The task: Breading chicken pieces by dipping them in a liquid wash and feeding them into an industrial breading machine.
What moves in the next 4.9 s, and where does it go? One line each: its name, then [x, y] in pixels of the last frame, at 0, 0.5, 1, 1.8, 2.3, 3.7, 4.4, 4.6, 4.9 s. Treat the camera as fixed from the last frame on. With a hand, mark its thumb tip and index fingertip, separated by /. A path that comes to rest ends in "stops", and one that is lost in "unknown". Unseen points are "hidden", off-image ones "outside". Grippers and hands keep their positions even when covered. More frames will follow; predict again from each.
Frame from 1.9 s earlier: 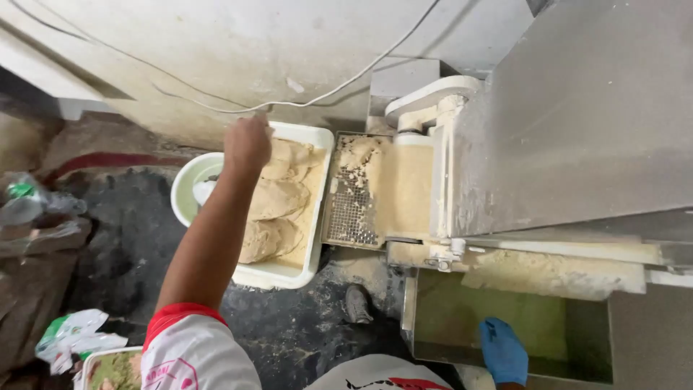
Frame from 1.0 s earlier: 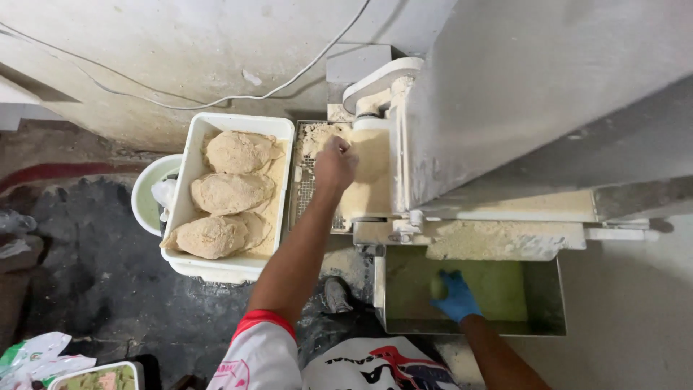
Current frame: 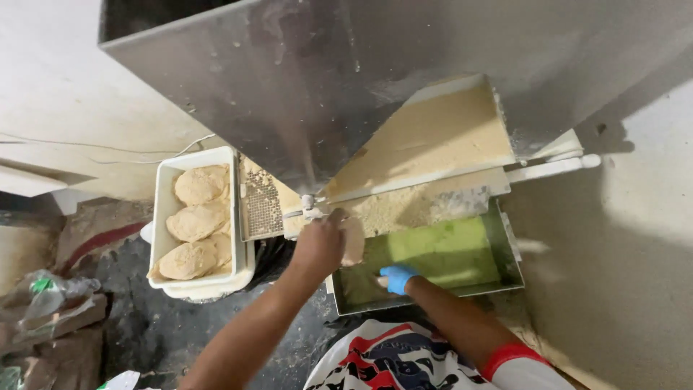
breaded chicken cutlet: [350, 238] [364, 219] hidden hidden hidden [297, 172] [295, 168] [293, 163] [284, 153]
breaded chicken cutlet: hidden hidden [280, 178] [255, 150] [254, 205] hidden hidden hidden hidden
chicken cutlet: [382, 282] [393, 280] [403, 278] [417, 256] [432, 274] [466, 265] [438, 233] [427, 232] [419, 221]
left hand: [340, 234]/[346, 219] [367, 240]/[369, 225] [279, 164]/[280, 167] [247, 141]/[235, 133] [238, 202]/[230, 195] [287, 166]/[281, 169] [286, 162]/[282, 164] [284, 156]/[274, 151] [273, 148]/[266, 138]
right hand: [377, 282]/[385, 282] [378, 284]/[382, 270] [398, 287]/[408, 279] [422, 240]/[422, 233] [438, 291]/[434, 275] [475, 275]/[480, 277] [450, 239]/[458, 229] [436, 231]/[441, 218] [431, 210]/[437, 197]

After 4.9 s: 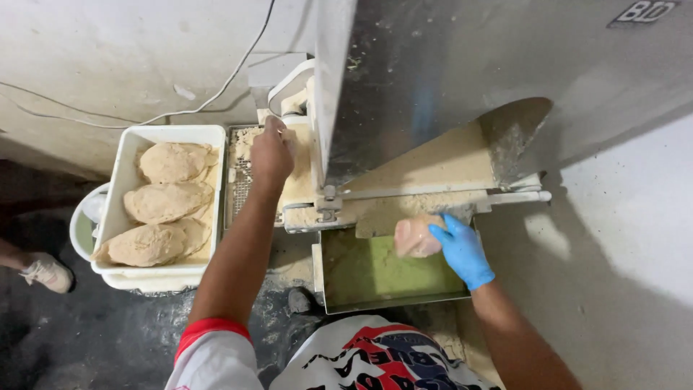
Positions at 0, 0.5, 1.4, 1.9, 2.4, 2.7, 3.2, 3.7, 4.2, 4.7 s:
breaded chicken cutlet: [299, 149] [274, 170] [143, 201] [143, 201] [143, 201] [143, 201] hidden hidden hidden hidden
breaded chicken cutlet: hidden hidden [291, 172] [283, 156] [279, 145] [219, 162] [134, 203] [140, 205] stops
chicken cutlet: [417, 235] [447, 150] hidden hidden hidden hidden hidden hidden [289, 168] [284, 153]
chicken cutlet: hidden hidden hidden hidden [373, 280] [372, 282] [371, 285] [382, 262] [408, 248] [406, 244]
left hand: [288, 142]/[283, 130] [266, 164]/[262, 152] [285, 162]/[276, 164] [273, 151]/[268, 142] [269, 137]/[268, 127] [197, 143]/[196, 142] [170, 203]/[164, 189] [299, 162]/[287, 162] [274, 161]/[276, 158] [273, 145]/[265, 136]
right hand: [431, 226]/[435, 215] [423, 171]/[431, 155] [376, 299]/[386, 276] [374, 280]/[370, 274] [367, 276]/[389, 274] [375, 279]/[388, 256] [381, 299]/[390, 290] [402, 278]/[409, 272] [430, 257]/[437, 264] [415, 246]/[416, 244]

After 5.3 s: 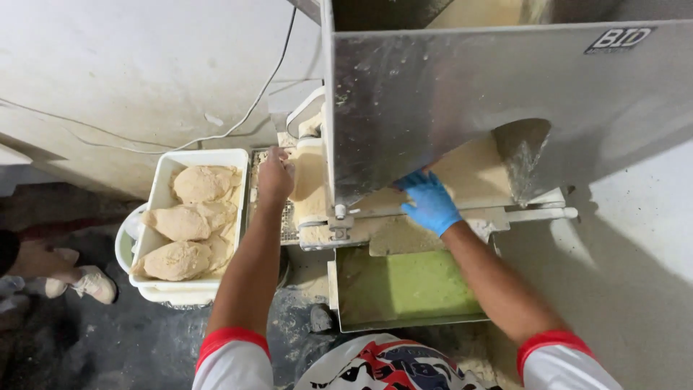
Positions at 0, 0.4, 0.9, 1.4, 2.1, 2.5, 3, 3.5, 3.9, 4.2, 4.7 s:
chicken cutlet: [304, 173] [287, 174] [273, 185] [347, 275] [421, 183] [421, 183] hidden hidden hidden hidden hidden
chicken cutlet: [424, 170] [400, 183] [409, 171] [409, 171] hidden hidden [296, 178] [283, 154] [261, 188] [288, 245] [468, 192]
chicken cutlet: hidden hidden hidden hidden hidden hidden [455, 295] [449, 295] [443, 295] stops
left hand: [289, 165]/[284, 157] [280, 164]/[275, 155] [264, 173]/[257, 163] [349, 257]/[347, 245] [376, 226]/[381, 215] [291, 182]/[278, 188] [284, 176]/[275, 174] [273, 149]/[263, 128] [250, 182]/[242, 164] [280, 235]/[271, 210] [449, 188]/[461, 173]
right hand: [402, 204]/[398, 184] [382, 189]/[384, 183] [409, 284]/[407, 280] [430, 309]/[429, 293] [440, 300]/[447, 279] [454, 302]/[455, 288] [450, 294]/[462, 290] [452, 292]/[455, 288] [446, 293]/[441, 286] stops

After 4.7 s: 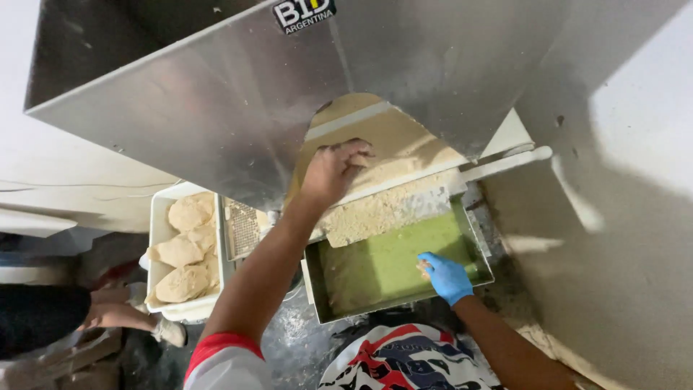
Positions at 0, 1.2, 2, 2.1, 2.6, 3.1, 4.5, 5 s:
chicken cutlet: hidden [255, 194] [202, 183] [181, 185] [176, 197] [181, 210] [181, 210] hidden
chicken cutlet: [381, 170] hidden hidden hidden hidden [266, 198] [233, 178] [167, 179]
chicken cutlet: [424, 268] [419, 256] [419, 123] [408, 128] hidden hidden hidden hidden
left hand: [362, 171]/[368, 152] [246, 198]/[236, 191] [187, 175]/[181, 166] [166, 176]/[158, 167] [163, 192]/[157, 187] [251, 192]/[249, 187] [214, 170]/[208, 166] [129, 164]/[137, 160]
right hand: [424, 266]/[419, 257] [417, 261]/[431, 253] [421, 124]/[425, 122] [392, 146]/[405, 139] [393, 270]/[407, 245] [382, 281]/[391, 274] [380, 291]/[384, 288] [375, 269]/[379, 265]

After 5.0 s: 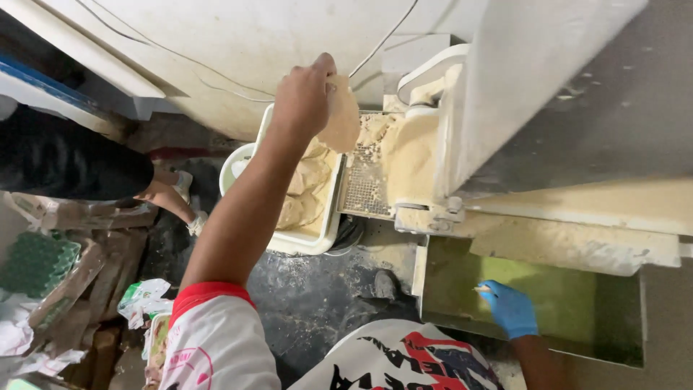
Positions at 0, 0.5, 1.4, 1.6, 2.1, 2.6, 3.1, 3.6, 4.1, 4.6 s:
chicken cutlet: [340, 114] [304, 125] [296, 135] stops
chicken cutlet: hidden hidden [405, 170] [401, 161] [405, 137] [388, 145] [447, 260] [603, 169] [469, 146] [469, 146]
chicken cutlet: [482, 289] [474, 295] [513, 266] [512, 280] [658, 198] [636, 175] [636, 175] [636, 175] [636, 175] [507, 164]
left hand: [317, 81]/[326, 80] [275, 114]/[275, 110] [399, 159]/[392, 154] [392, 147]/[385, 140] [394, 126]/[390, 115] [373, 140]/[375, 120] [440, 243]/[441, 234] [587, 175]/[602, 164] [422, 257]/[427, 246] [406, 195]/[402, 185]
right hand: [478, 291]/[480, 287] [484, 302]/[484, 303] [532, 270]/[537, 265] [515, 275]/[523, 267] [643, 180]/[648, 166] [462, 289]/[468, 265] [518, 316]/[519, 310] [527, 293]/[525, 287] [516, 319]/[524, 306] [531, 282]/[544, 279]

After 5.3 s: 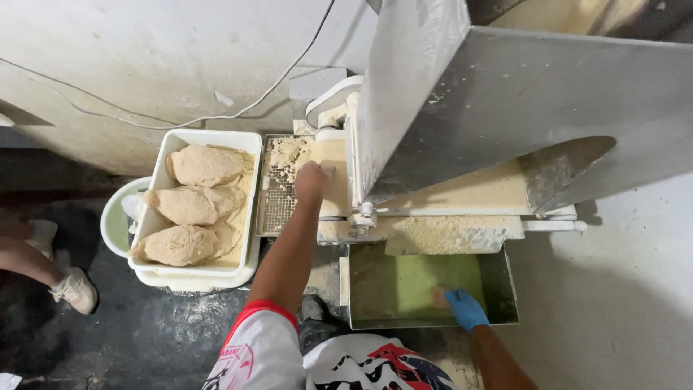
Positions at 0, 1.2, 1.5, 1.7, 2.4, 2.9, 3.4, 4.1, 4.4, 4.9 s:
chicken cutlet: [374, 171] [374, 171] [374, 171] [374, 171] [332, 181] [328, 157] [301, 163] [401, 260] [483, 180] [478, 174]
chicken cutlet: [334, 180] [291, 147] [211, 183] [206, 198] [188, 206] stops
chicken cutlet: [441, 296] [444, 302] [430, 287] [425, 284] [414, 272] [505, 178] [494, 181] stops
left hand: [332, 168]/[321, 177] [272, 136]/[276, 119] [214, 164]/[213, 156] [179, 200]/[186, 180] [325, 167]/[318, 166] [318, 148]/[314, 138] [295, 167]/[296, 156] [391, 252]/[394, 248] [470, 183]/[482, 174] [359, 253]/[368, 254]
right hand: [445, 291]/[452, 296] [451, 297]/[450, 290] [441, 289]/[439, 281] [444, 292]/[443, 286] [436, 280]/[435, 268] [508, 170]/[510, 170] [404, 293]/[408, 271] [407, 311]/[402, 302] [416, 314]/[420, 309] [429, 305]/[430, 306]

